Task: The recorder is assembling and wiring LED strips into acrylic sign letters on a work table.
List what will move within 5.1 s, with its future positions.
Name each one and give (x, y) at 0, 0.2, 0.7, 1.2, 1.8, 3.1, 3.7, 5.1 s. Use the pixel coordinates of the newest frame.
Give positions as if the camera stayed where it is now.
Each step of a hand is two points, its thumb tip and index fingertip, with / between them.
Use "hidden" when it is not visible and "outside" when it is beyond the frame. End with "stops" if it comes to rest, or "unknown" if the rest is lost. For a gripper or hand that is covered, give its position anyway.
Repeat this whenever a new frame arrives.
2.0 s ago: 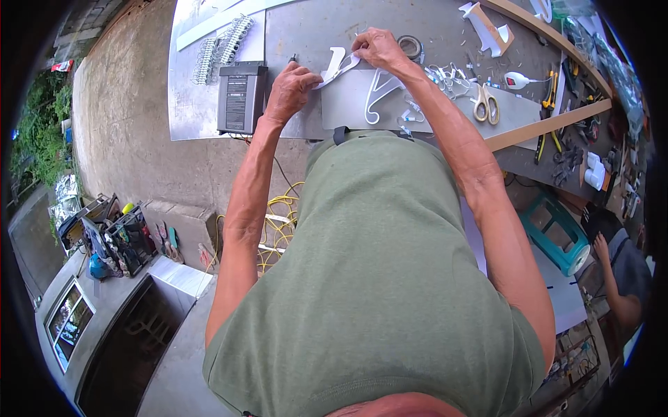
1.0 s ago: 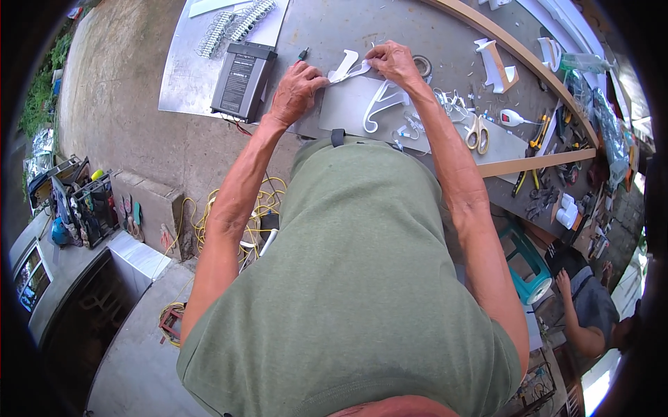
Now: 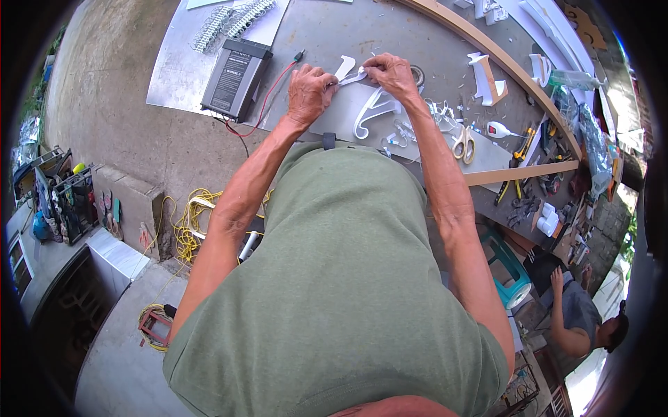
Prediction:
short white LED strip with thin wires: (351, 79) (351, 79) (350, 80) (349, 80) (349, 80) (345, 79) (345, 83) (338, 84)
left hand: (337, 88)/(336, 82) (335, 88)/(336, 84) (328, 88)/(336, 84) (327, 84)/(334, 81) (325, 85)/(334, 81) (324, 85)/(327, 80) (324, 88)/(326, 82) (319, 94)/(323, 76)

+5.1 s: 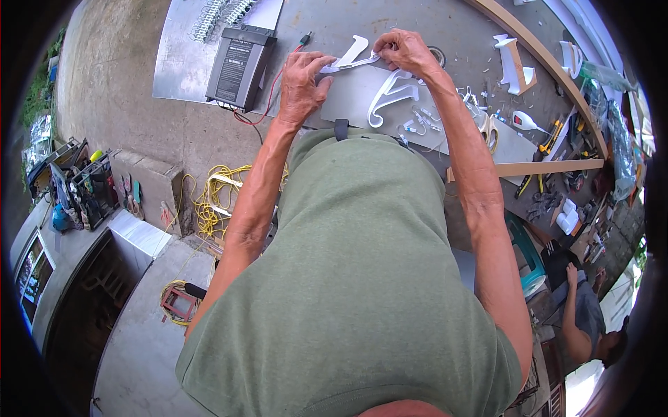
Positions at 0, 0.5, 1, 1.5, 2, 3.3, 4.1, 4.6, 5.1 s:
short white LED strip with thin wires: (351, 66) (349, 65) (350, 65) (349, 65) (349, 66) (361, 61) (365, 61) (385, 69) (394, 79)
left hand: (330, 78)/(333, 59) (319, 81)/(319, 65) (314, 82)/(316, 63) (310, 79)/(319, 69) (307, 79)/(321, 71) (354, 69)/(354, 60) (361, 71)/(356, 67) (378, 90)/(371, 84) (384, 101)/(378, 91)
right hand: (384, 53)/(376, 49) (384, 52)/(376, 49) (384, 52)/(377, 49) (384, 52)/(376, 48) (383, 52)/(375, 48) (383, 50)/(374, 47) (385, 50)/(381, 45) (386, 89)/(382, 82) (391, 97)/(388, 93)

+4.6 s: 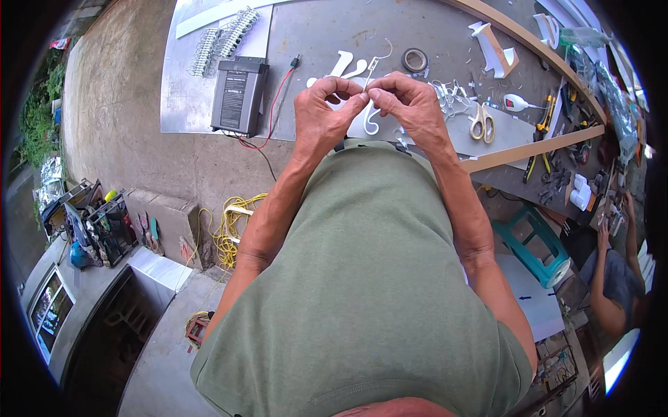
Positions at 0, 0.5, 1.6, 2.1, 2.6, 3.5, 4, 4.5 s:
short white LED strip with thin wires: (369, 76) (379, 84) (376, 87) (382, 99) (370, 94) (372, 101) stops
left hand: (367, 97)/(359, 93) (373, 106)/(367, 98) (370, 112)/(365, 104) (364, 122)/(363, 117) (367, 107)/(367, 106) (375, 115)/(371, 111) (372, 116)/(368, 114) (367, 113)/(365, 110)
right hand: (373, 94)/(369, 89) (379, 101)/(376, 98) (378, 109)/(379, 107) (381, 94)/(381, 93) (376, 104)/(373, 100) (380, 110)/(378, 108) stops

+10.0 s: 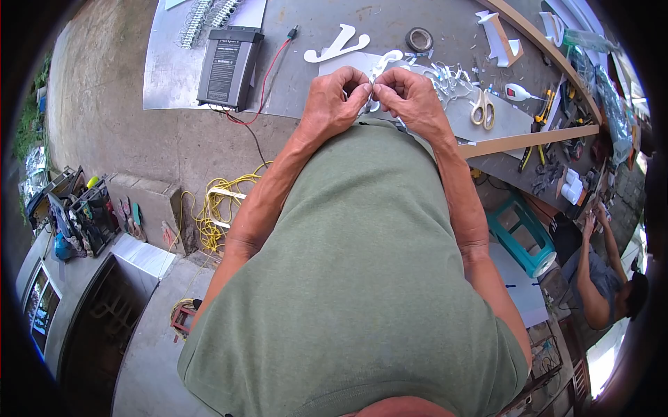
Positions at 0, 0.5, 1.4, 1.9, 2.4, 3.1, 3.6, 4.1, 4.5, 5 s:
short white LED strip with thin wires: (372, 80) (371, 80) (377, 77) (372, 83) (371, 91) (373, 102) stops
left hand: (369, 86)/(366, 86) (368, 86)/(370, 91) (375, 90)/(374, 83) (367, 91)/(368, 89) (368, 99)/(365, 97) (370, 108)/(369, 107) (369, 114)/(369, 113) stops
right hand: (376, 87)/(376, 89) (379, 86)/(376, 90) (382, 79)/(380, 80) (385, 82)/(381, 71) (381, 99)/(381, 93) (382, 110)/(382, 104) (385, 115)/(380, 107) (385, 114)/(381, 104) stops

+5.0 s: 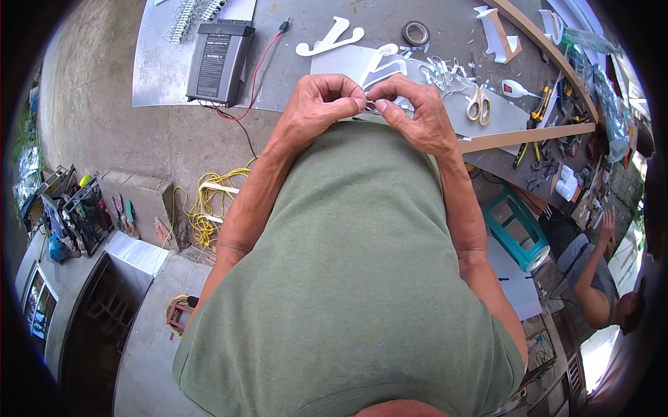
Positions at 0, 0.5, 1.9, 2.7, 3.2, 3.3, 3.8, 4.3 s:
left hand: (359, 106)/(360, 105) (358, 97)/(358, 97) (361, 98)/(363, 91) (360, 103)/(364, 98) (360, 104)/(362, 99) stops

